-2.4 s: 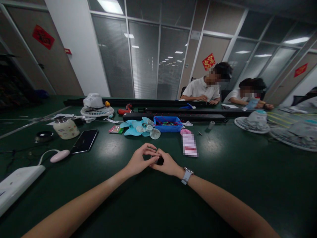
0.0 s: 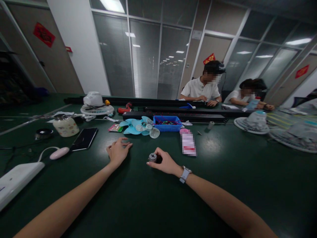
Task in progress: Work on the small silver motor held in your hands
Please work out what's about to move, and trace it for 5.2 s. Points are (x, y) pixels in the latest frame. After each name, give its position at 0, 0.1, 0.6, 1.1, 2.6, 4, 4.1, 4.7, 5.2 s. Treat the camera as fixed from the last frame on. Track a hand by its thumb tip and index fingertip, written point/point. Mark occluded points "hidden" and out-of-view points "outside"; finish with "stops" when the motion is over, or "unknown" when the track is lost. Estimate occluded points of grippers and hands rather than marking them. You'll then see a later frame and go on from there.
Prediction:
left hand: (131, 143)/(128, 140) (133, 142)/(129, 139) (152, 153)/(147, 150) (155, 155)/(150, 150) (154, 157)/(151, 147) (155, 157)/(152, 146) stops

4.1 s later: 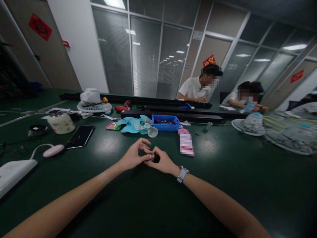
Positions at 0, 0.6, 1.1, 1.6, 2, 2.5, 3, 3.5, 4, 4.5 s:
left hand: (153, 157)/(151, 145) (154, 156)/(152, 146) (153, 156)/(151, 146) (154, 156)/(155, 150) (153, 156)/(151, 147) (143, 143)/(138, 139) (125, 142)/(123, 138) (132, 140)/(127, 136) (150, 153)/(148, 148) (150, 155)/(150, 148)

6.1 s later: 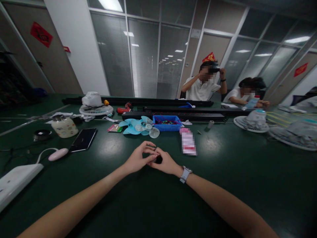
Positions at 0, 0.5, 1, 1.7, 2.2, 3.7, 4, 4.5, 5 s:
left hand: (156, 157)/(155, 146) (156, 156)/(152, 147) (156, 155)/(148, 150) (157, 156)/(153, 148) (154, 156)/(155, 145) (127, 142)/(122, 138) (127, 143)/(121, 137) (141, 142)/(133, 134) (154, 154)/(150, 144)

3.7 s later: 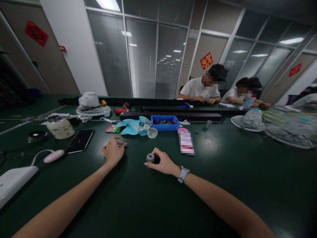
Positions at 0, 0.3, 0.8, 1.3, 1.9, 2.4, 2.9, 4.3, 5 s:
left hand: (125, 143)/(120, 138) (124, 143)/(118, 138) (138, 143)/(131, 134) (152, 154)/(148, 145) (153, 156)/(150, 147) (151, 159)/(152, 147) (151, 160)/(150, 147) (152, 158)/(155, 149) (152, 159)/(150, 148)

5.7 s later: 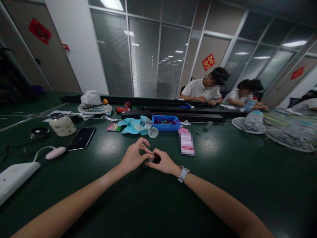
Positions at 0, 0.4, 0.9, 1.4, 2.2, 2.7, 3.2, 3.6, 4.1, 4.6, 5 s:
left hand: (153, 155)/(149, 146) (155, 156)/(152, 148) (152, 157)/(151, 147) (154, 160)/(155, 143) stops

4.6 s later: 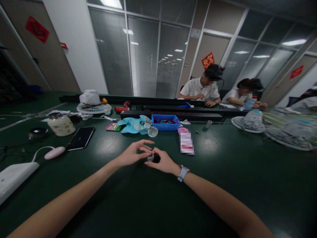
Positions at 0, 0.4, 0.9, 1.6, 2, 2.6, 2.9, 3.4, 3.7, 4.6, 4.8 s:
left hand: (151, 155)/(154, 144) (154, 156)/(153, 144) (151, 155)/(154, 145) (152, 154)/(148, 148) (150, 154)/(145, 152) (152, 154)/(147, 157) (153, 154)/(152, 151) stops

